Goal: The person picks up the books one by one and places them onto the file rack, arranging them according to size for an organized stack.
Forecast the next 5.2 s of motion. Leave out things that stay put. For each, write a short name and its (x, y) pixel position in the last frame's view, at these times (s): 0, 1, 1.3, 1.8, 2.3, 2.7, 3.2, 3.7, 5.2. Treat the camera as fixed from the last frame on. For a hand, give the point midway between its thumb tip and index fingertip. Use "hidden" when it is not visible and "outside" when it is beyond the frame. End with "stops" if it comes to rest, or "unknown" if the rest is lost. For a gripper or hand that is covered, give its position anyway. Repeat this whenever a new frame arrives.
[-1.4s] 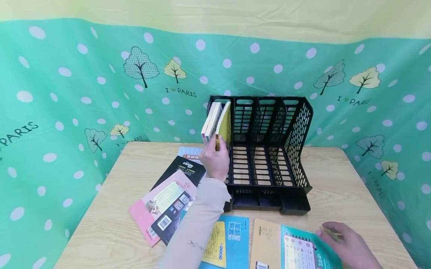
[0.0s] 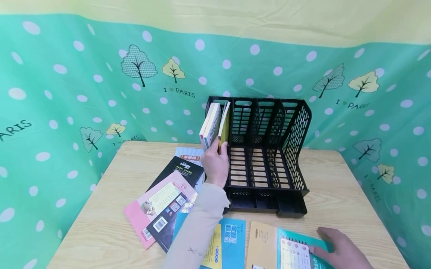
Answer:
yellow-green book: (224, 132) (217, 139) stops
teal and tan book with goose illustration: (291, 254) (290, 254) (290, 255) (291, 254) (296, 254) (300, 252) (313, 244) (305, 221) (261, 197)
left hand: (221, 139) (213, 159) (211, 163) (210, 170) (210, 176) (213, 180) (214, 185) (218, 191) (246, 214)
right hand: (312, 243) (311, 255) (312, 257) (312, 255) (324, 254) (333, 250) (351, 243) (346, 223) (312, 204)

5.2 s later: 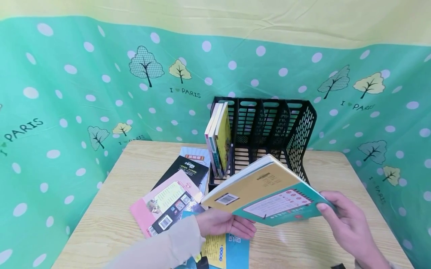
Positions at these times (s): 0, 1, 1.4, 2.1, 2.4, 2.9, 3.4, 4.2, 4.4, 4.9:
teal and tan book with goose illustration: (266, 196) (261, 233) (261, 238) (276, 239) (275, 235) (267, 233) (261, 230) (244, 216) (241, 210) (231, 201)
left hand: (251, 213) (265, 222) (261, 216) (257, 215) (252, 210) (240, 205) (235, 199) (213, 179) (207, 173) (199, 165)
right hand: (318, 203) (312, 214) (308, 213) (304, 211) (300, 209) (294, 208) (291, 206) (317, 182) (319, 182) (314, 184)

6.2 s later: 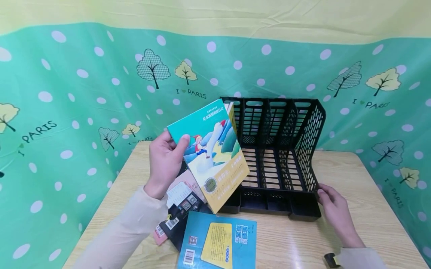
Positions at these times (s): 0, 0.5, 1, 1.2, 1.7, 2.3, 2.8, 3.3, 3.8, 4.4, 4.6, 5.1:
teal and tan book with goose illustration: (211, 153) (210, 148) (217, 145) (220, 143) (227, 143) (234, 134) (237, 123) (236, 127) (235, 128) (237, 130) (236, 131) (235, 133)
left hand: (185, 135) (189, 125) (201, 130) (206, 128) (217, 129) (232, 124) (236, 123) (233, 127) (231, 128) (233, 132) (232, 133) (233, 136)

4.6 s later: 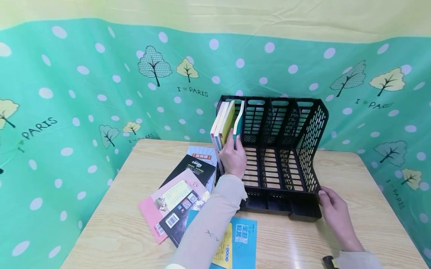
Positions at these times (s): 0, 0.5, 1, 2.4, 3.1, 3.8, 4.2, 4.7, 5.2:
teal and tan book with goose illustration: (238, 130) (236, 132) (233, 135) (231, 138) stops
left hand: (234, 132) (235, 135) (231, 149) (214, 195) (210, 218) (210, 226) (209, 229) (209, 228) (215, 228)

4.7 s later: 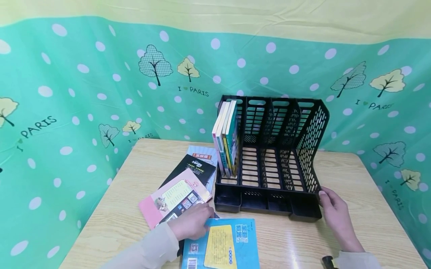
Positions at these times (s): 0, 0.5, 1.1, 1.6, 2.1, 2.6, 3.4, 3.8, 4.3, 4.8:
blue book with yellow panel: (221, 247) (225, 249) (240, 252) (252, 250) (252, 242) (253, 236) (251, 225) (250, 219) (251, 208) (254, 197)
left hand: (209, 228) (216, 228) (222, 236) (228, 231) (231, 227) (244, 243) (231, 219) (218, 205) (208, 192) (211, 191)
right hand: (322, 190) (322, 189) (322, 189) (322, 189) (312, 185) (278, 201) (269, 209) (275, 209) (286, 209) (281, 218)

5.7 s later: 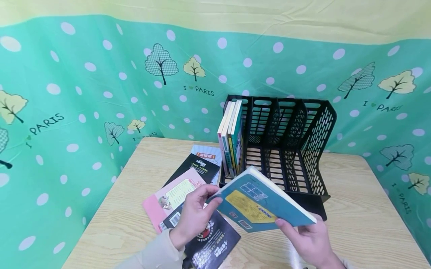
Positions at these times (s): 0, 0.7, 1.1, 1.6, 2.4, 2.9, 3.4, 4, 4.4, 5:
blue book with yellow panel: (259, 203) (271, 198) (277, 192) (286, 174) (287, 154) (275, 148) (274, 144) (279, 139) (273, 133) (258, 135)
glossy dark book with barcode: (206, 235) (206, 235) (206, 235) (206, 235) (206, 235) (206, 235) (199, 229) stops
left hand: (221, 198) (199, 202) (195, 208) (201, 211) (205, 214) (205, 217) (203, 215) (201, 212) (197, 214) (197, 215)
right hand: (276, 214) (289, 212) (296, 205) (304, 184) (302, 159) (289, 146) (289, 135) (293, 126) (283, 121) (261, 130)

